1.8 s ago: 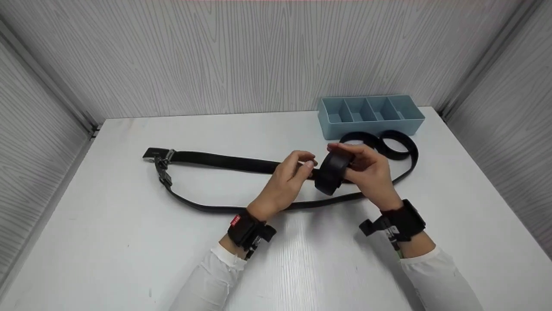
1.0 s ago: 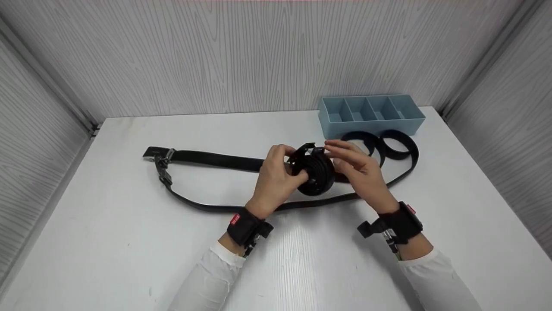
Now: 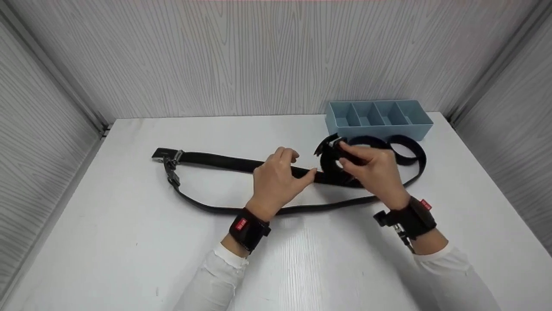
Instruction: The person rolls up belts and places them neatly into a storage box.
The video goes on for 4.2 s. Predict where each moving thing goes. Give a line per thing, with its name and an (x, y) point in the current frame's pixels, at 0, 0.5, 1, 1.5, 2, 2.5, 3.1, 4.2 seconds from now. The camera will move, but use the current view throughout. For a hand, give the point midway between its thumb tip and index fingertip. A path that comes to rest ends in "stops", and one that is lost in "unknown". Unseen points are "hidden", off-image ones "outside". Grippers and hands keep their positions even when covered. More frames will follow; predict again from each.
rolled black belt: (336, 158) (388, 102) (384, 109) (389, 112) stops
black belt with dark gray buckle: (315, 208) (315, 208) (315, 208) (315, 208) (326, 215) (303, 247) (325, 247) (336, 282)
left hand: (302, 162) (295, 162) (295, 165) (301, 170) (309, 208) (295, 218) (340, 218) (308, 175)
right hand: (337, 147) (386, 89) (382, 103) (395, 116) (406, 167) (364, 201) (348, 170) (328, 171)

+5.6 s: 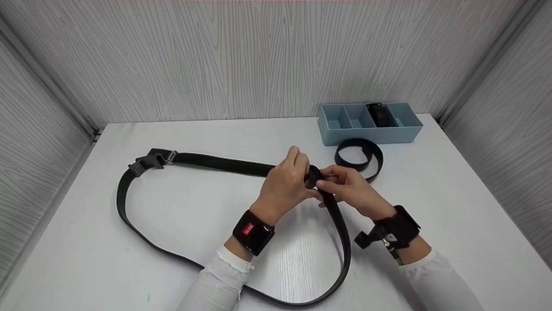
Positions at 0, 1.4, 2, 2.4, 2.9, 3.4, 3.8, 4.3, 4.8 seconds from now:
black belt with dark gray buckle: (336, 283) (331, 264) (334, 261) (328, 248) (335, 247) (329, 246) (330, 239) (330, 238) (327, 235)
right hand: (312, 176) (317, 170) (319, 177) (319, 169) (323, 177) (316, 171) stops

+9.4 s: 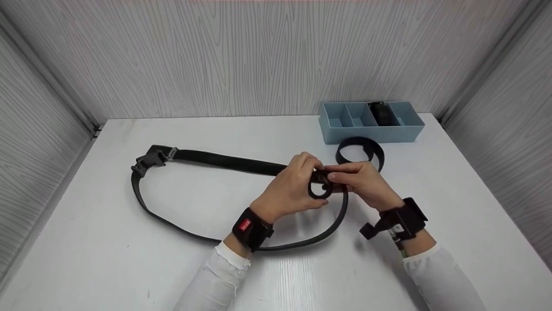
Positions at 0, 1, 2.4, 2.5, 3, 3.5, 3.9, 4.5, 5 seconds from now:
left hand: (320, 180) (321, 179) (319, 181) (318, 178) (317, 175) (322, 185) (314, 169) (322, 187) (316, 175)

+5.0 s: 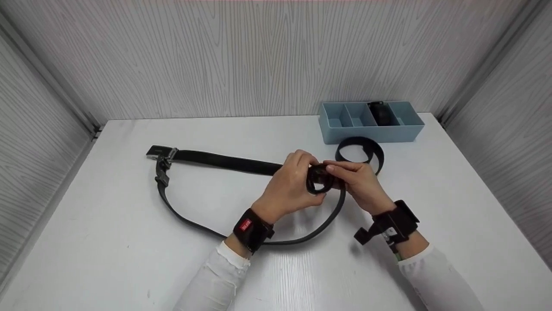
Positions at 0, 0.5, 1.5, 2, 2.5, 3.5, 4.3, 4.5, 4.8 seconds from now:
black belt with dark gray buckle: (330, 219) (332, 215) (327, 215) (337, 224) (324, 217) (332, 223) (338, 222) (340, 226) (331, 217)
left hand: (316, 175) (317, 176) (316, 172) (323, 190) (314, 171) (320, 179) (322, 182) (324, 185) (316, 173)
right hand: (322, 161) (326, 161) (324, 160) (325, 173) (321, 160) (322, 164) (328, 166) (326, 169) (324, 160)

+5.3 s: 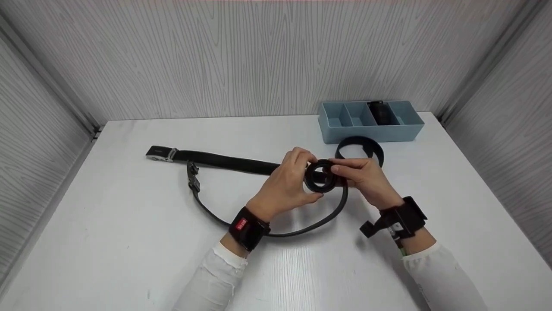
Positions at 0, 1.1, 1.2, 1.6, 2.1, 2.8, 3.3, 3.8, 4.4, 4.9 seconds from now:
left hand: (316, 175) (315, 171) (316, 173) (322, 185) (314, 170) (321, 183) (313, 171) (319, 184) (313, 172) (321, 185)

